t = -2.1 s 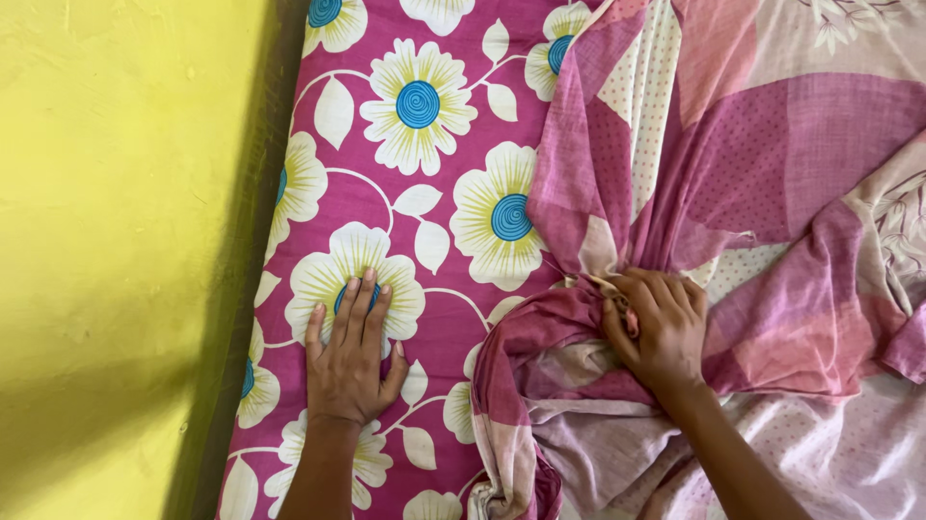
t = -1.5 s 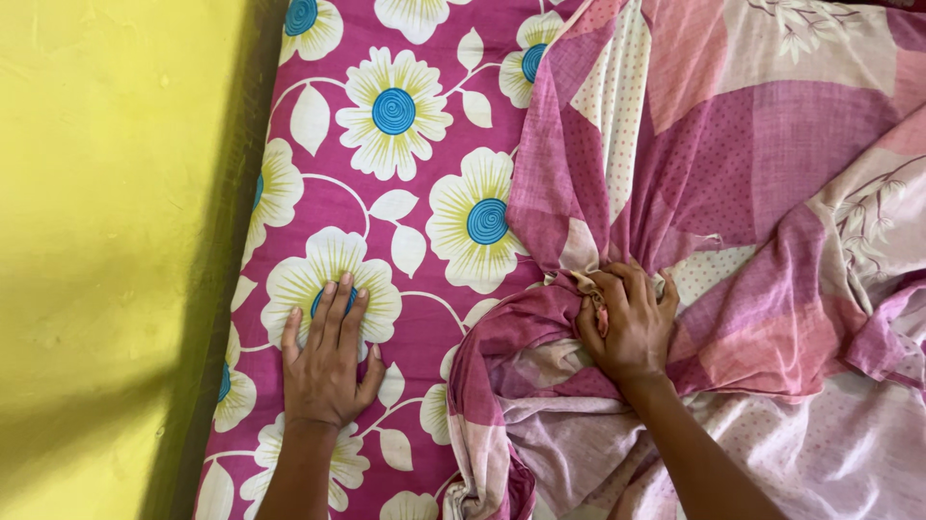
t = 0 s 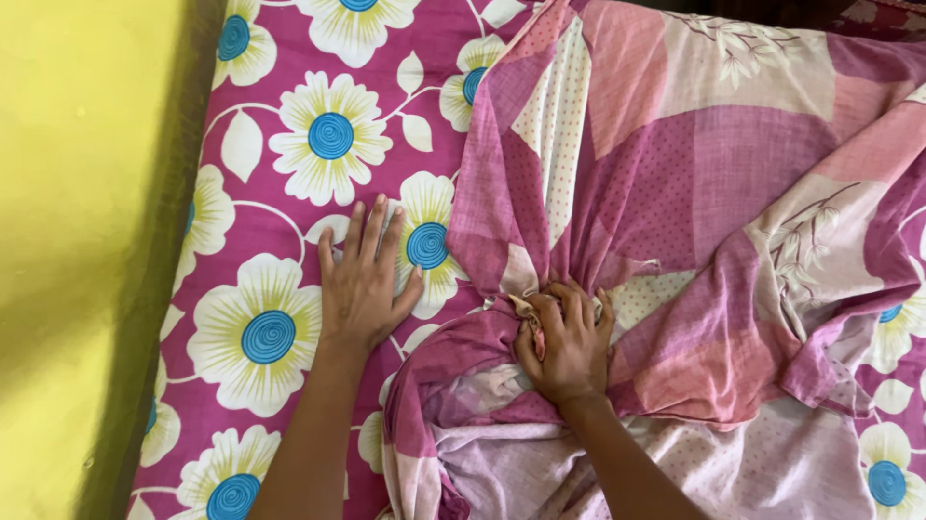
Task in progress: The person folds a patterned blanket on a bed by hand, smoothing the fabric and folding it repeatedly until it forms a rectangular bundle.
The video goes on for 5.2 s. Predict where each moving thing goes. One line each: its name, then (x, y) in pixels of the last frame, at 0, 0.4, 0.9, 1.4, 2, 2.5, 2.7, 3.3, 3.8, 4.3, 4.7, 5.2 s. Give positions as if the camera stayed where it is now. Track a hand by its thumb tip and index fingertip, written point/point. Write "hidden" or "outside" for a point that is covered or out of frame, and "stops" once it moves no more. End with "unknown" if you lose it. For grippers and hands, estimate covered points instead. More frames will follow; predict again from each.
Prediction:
pink patchwork blanket: (666, 289) (665, 278) (665, 281) (661, 280) (663, 275) (660, 272) (675, 278) (696, 286) (702, 291) (697, 296) (697, 325) (692, 324)
right hand: (524, 329)/(534, 299) (525, 323)/(533, 295) (523, 321)/(533, 291) (522, 227)/(553, 197) (524, 151)/(532, 153) (519, 162)/(528, 160) (562, 144)/(569, 160) (628, 171)/(644, 180) (629, 171)/(646, 155) (662, 130)/(660, 137) (653, 282)/(654, 280) (653, 247)/(701, 203)

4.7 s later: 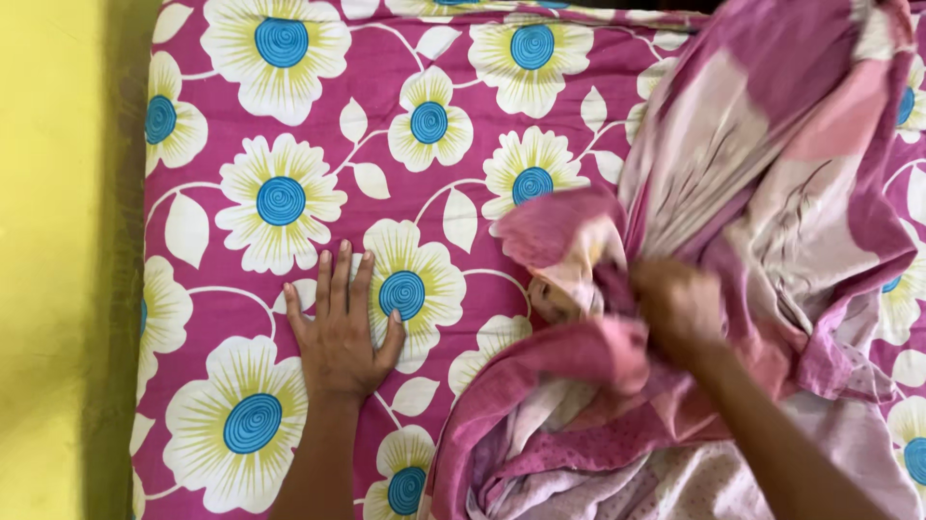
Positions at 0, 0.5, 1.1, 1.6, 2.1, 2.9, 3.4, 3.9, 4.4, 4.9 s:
pink patchwork blanket: (694, 332) (688, 336) (674, 344) (659, 377) (648, 387) (630, 413) (630, 401) (623, 380) (628, 412) (618, 472)
left hand: (395, 313)/(363, 252) (395, 312)/(364, 252) (393, 310)/(362, 252) (393, 315)/(362, 255) (394, 312)/(361, 252) (390, 313)/(360, 254) (392, 316)/(361, 256) (389, 314)/(364, 260) (497, 289)/(439, 260) (617, 393)/(520, 323)
right hand: (641, 292)/(642, 290) (634, 261)/(675, 206) (672, 207)/(687, 216) (564, 290)/(589, 261) (608, 240)/(619, 214) (602, 273)/(606, 224) (597, 282)/(603, 225) (601, 273)/(602, 227) (581, 281)/(603, 230) (571, 277)/(600, 232)

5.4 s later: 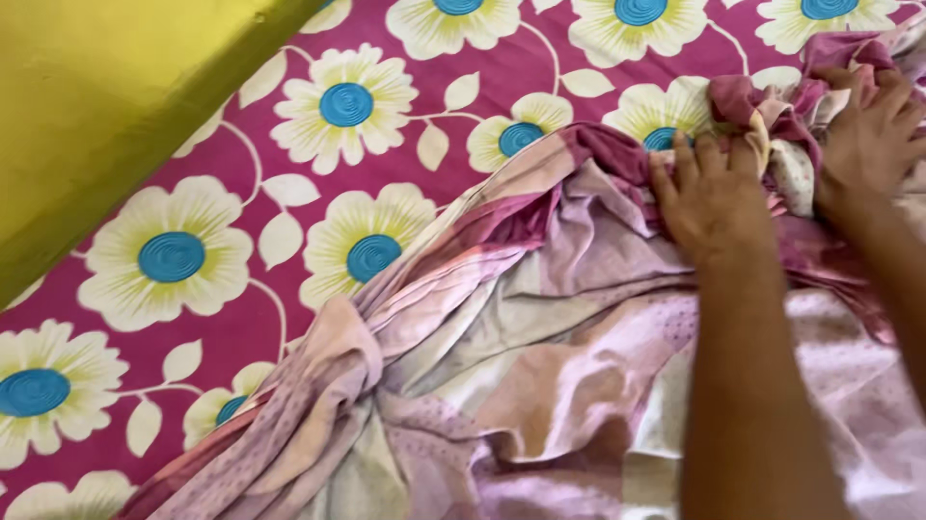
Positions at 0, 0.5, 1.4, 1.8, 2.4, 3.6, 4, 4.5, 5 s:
pink patchwork blanket: (579, 361) (544, 399) outside outside outside outside outside outside outside
left hand: (708, 223)/(694, 142) (663, 289)/(638, 218) (466, 421)/(389, 357) outside unknown
right hand: (825, 102)/(847, 76) (738, 211)/(787, 219) (537, 229)/(617, 266) unknown

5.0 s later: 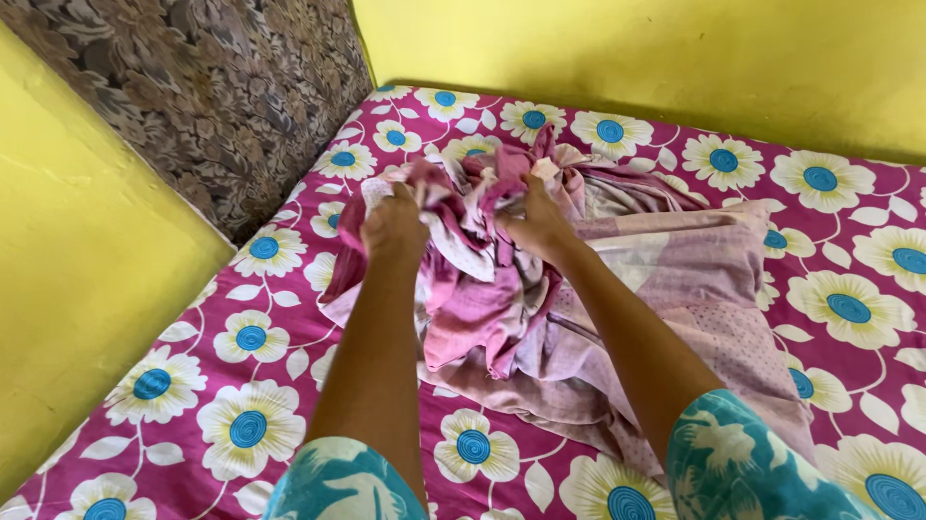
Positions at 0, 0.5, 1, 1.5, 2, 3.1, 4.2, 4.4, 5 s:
pink patchwork blanket: (535, 282) (552, 292) (552, 292) (562, 298) (552, 292) (554, 280) (617, 308) (608, 308) (595, 322)
left hand: (423, 227)/(393, 200) (485, 260)/(472, 223) (519, 377)/(515, 292) (531, 408)/(557, 328) (571, 429)/(589, 335) (633, 415)/(617, 326) (497, 348)/(517, 329) (511, 351)/(518, 327) (460, 361)/(455, 344)
right hand: (493, 220)/(523, 175) (581, 245)/(580, 206) (708, 427)/(709, 380) (683, 482)/(679, 383) (684, 433)/(673, 379) (679, 386)/(675, 373) (852, 470)/(832, 421) (876, 451)/(859, 411) (837, 433)/(801, 406)

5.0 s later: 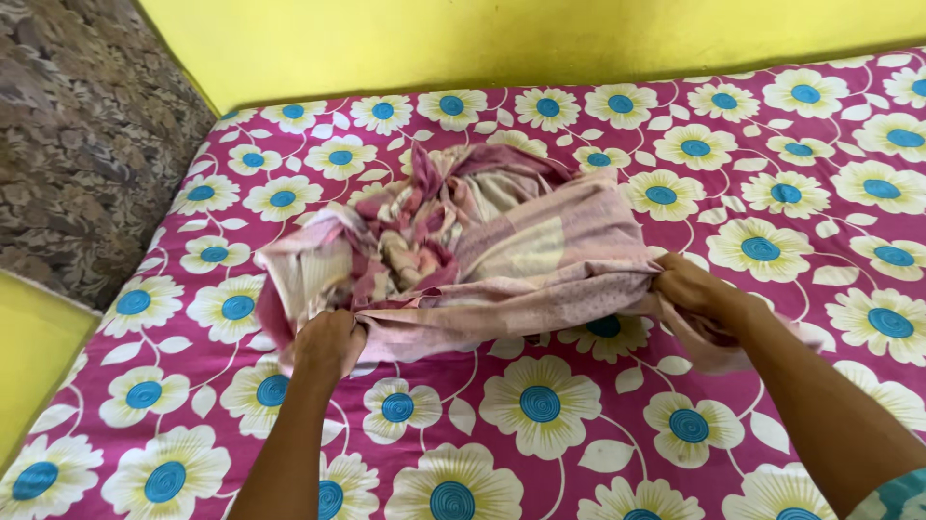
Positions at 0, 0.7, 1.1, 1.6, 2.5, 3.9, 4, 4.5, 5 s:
pink patchwork blanket: (470, 260) (486, 243) (466, 211) (469, 222) (476, 216) (491, 169) (488, 141) outside (27, 79)
left hand: (360, 331)/(352, 318) (317, 239)/(320, 227) (309, 170)/(308, 176) (388, 222)/(362, 197) (459, 283)/(447, 213) (423, 138)/(441, 127) (430, 106)/(452, 109) outside outside
right hand: (658, 279)/(634, 271) (636, 190)/(630, 183) (599, 127)/(599, 119) (514, 202)/(522, 176) (553, 270)/(551, 217) (483, 148)/(505, 113) (461, 155)/(482, 79) (398, 67)/outside (33, 94)/outside

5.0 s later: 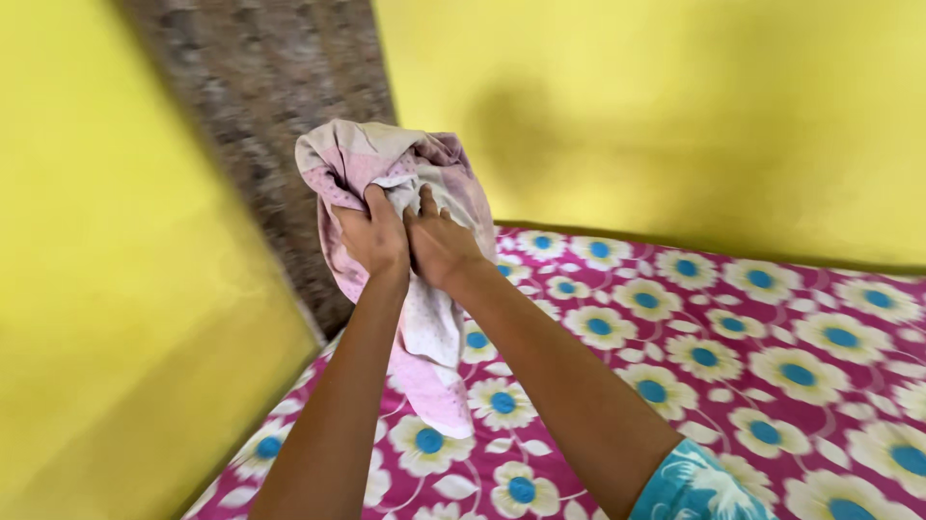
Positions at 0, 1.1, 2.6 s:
pink patchwork blanket: (405, 231) outside outside
left hand: (374, 186)/(341, 190) outside outside
right hand: (422, 248)/(411, 210) outside outside

